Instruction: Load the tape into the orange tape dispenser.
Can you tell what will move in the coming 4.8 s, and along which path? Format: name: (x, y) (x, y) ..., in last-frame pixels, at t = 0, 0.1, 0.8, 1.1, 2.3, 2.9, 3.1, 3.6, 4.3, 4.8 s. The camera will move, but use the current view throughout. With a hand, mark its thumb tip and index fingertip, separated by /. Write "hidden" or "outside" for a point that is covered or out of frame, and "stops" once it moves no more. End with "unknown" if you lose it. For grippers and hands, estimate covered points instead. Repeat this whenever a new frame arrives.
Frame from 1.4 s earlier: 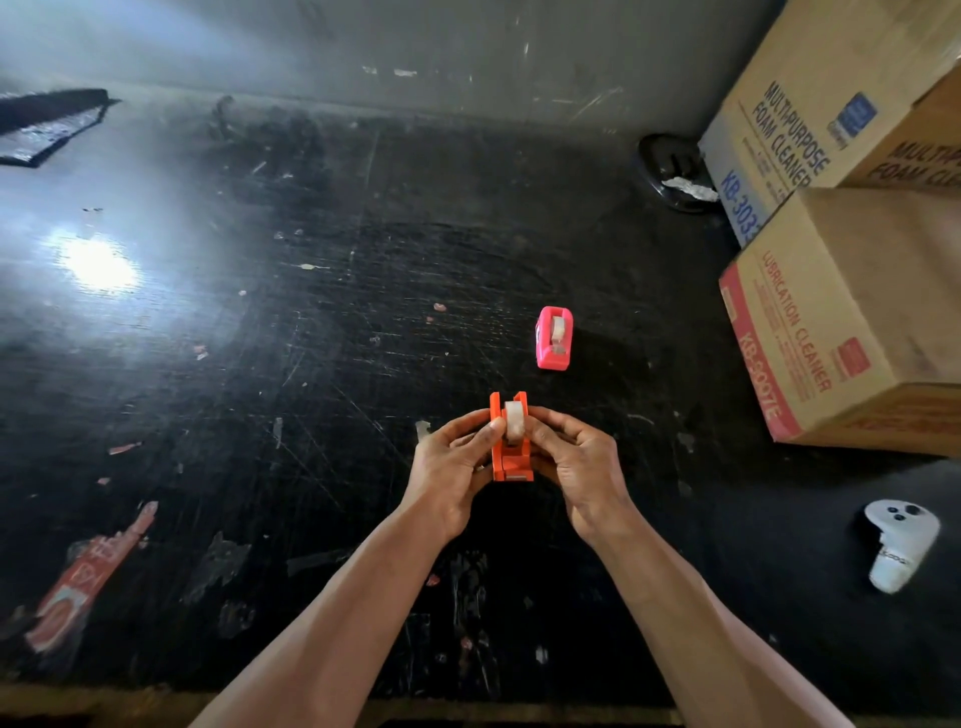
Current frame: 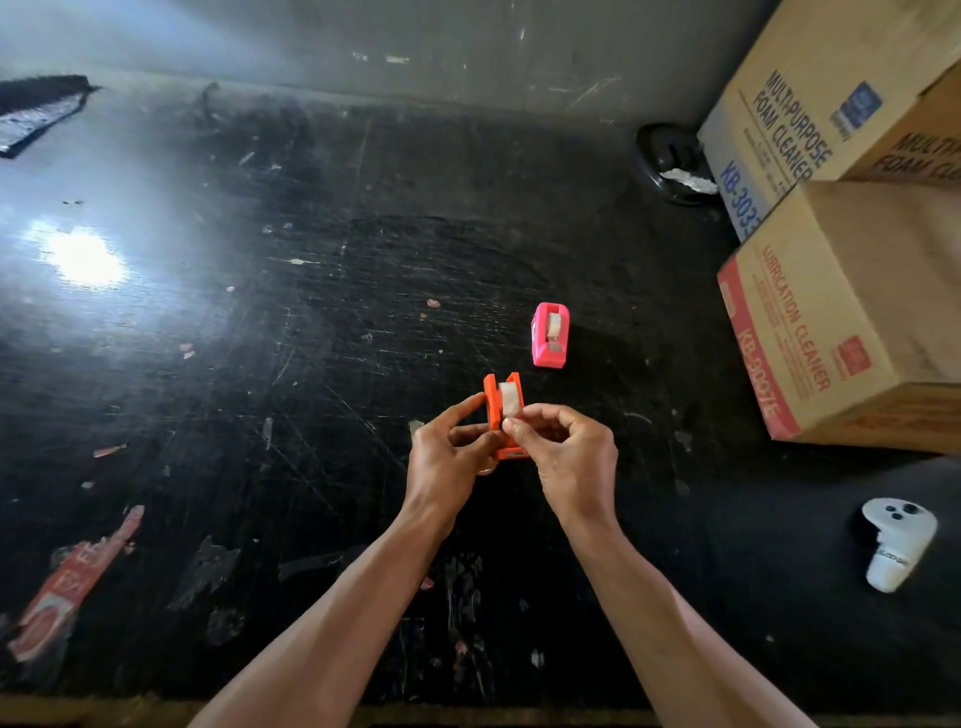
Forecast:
orange tape dispenser with tape roll: (506, 416) (505, 416) (496, 409) (490, 403) (486, 405) (490, 403) (492, 403) (490, 403) (487, 344) (488, 334)
left hand: (502, 436)/(484, 397) (503, 435)/(484, 399) (495, 428)/(477, 388) (490, 421)/(471, 382) (484, 420)/(471, 387) (476, 415)/(473, 387) (477, 414)/(475, 386) (452, 404)/(458, 385) (455, 432)/(426, 392) (454, 432)/(426, 390)
right hand: (508, 421)/(517, 411) (508, 419)/(518, 411) (509, 419)/(504, 428) (499, 437)/(501, 444) (498, 434)/(511, 437) (508, 393)/(510, 384) (508, 394)/(506, 386) (506, 395)/(502, 389) (495, 335)/(499, 336) (501, 323)/(508, 325)

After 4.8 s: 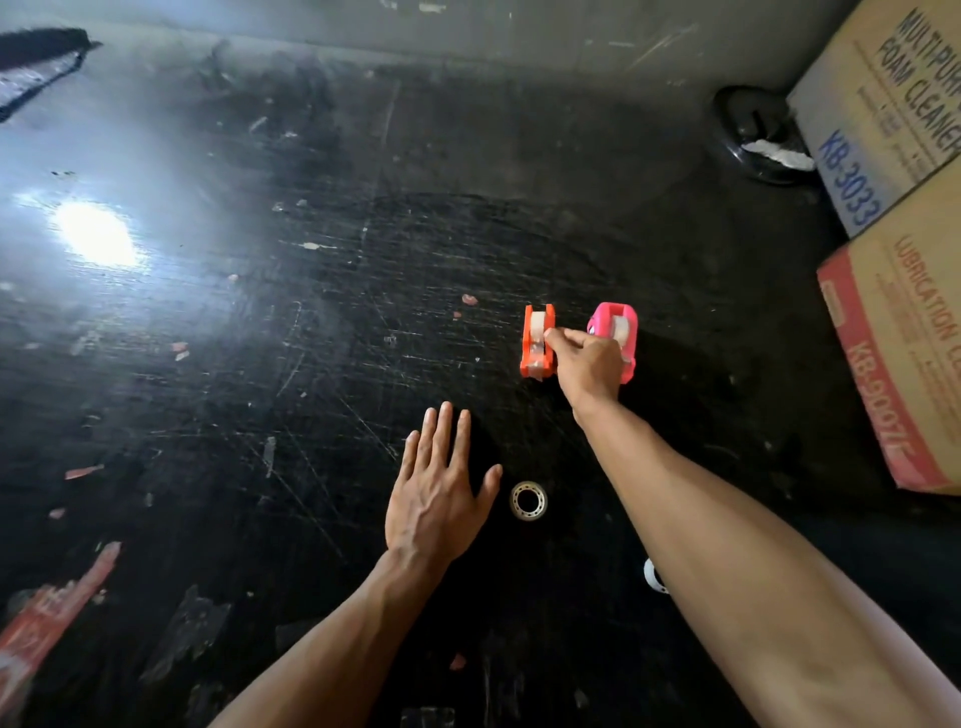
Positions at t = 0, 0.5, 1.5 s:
left hand: (494, 464)/(460, 408) (494, 463)/(460, 408) (535, 539)/(486, 480)
right hand: (555, 328)/(562, 329) (565, 327)/(566, 331) (639, 582)/(672, 524)

